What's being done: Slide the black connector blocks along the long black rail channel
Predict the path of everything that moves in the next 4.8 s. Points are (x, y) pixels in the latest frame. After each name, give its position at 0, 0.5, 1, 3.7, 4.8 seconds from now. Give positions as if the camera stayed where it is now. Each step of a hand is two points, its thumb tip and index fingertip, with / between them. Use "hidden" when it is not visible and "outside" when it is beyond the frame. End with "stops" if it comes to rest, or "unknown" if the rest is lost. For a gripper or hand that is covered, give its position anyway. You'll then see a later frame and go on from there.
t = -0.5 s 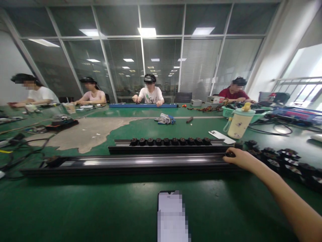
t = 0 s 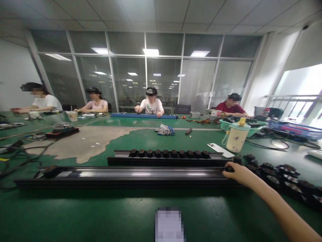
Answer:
black connector block: (229, 169) (228, 168) (229, 167) (236, 167) (240, 166)
right hand: (223, 171)/(225, 170) (223, 171)/(225, 169) (223, 171)/(225, 167) (229, 171)/(232, 167) (234, 170)/(238, 167)

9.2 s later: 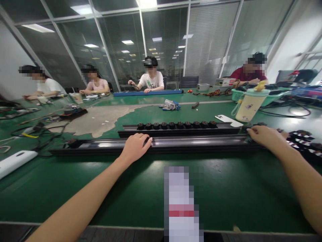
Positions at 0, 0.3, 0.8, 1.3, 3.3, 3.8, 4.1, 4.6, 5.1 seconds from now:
left hand: (151, 139)/(149, 139) (136, 130)/(134, 135) (98, 133)/(82, 134) (94, 133)/(79, 139) (102, 130)/(92, 134) (98, 134)/(85, 139) unknown

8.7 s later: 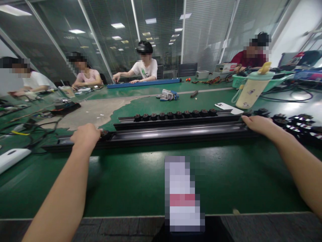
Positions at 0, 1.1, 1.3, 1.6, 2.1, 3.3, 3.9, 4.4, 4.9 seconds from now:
black connector block: hidden (110, 135) (112, 135) (112, 134) (118, 134) (122, 134) (125, 133) stops

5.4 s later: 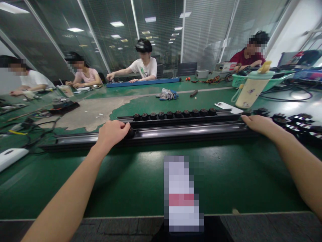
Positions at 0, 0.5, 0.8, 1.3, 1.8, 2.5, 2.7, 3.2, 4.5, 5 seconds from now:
black connector block: (129, 133) (131, 134) (131, 134) (132, 134) (133, 134) (135, 134) (135, 134) (137, 134) stops
left hand: (129, 124)/(124, 132) (135, 126)/(125, 136) (133, 126)/(126, 134) (133, 126)/(126, 133) (134, 125)/(127, 133) (137, 125)/(129, 133) (137, 125)/(129, 134) (138, 125)/(129, 133) (142, 125)/(133, 134) (141, 124)/(133, 133)

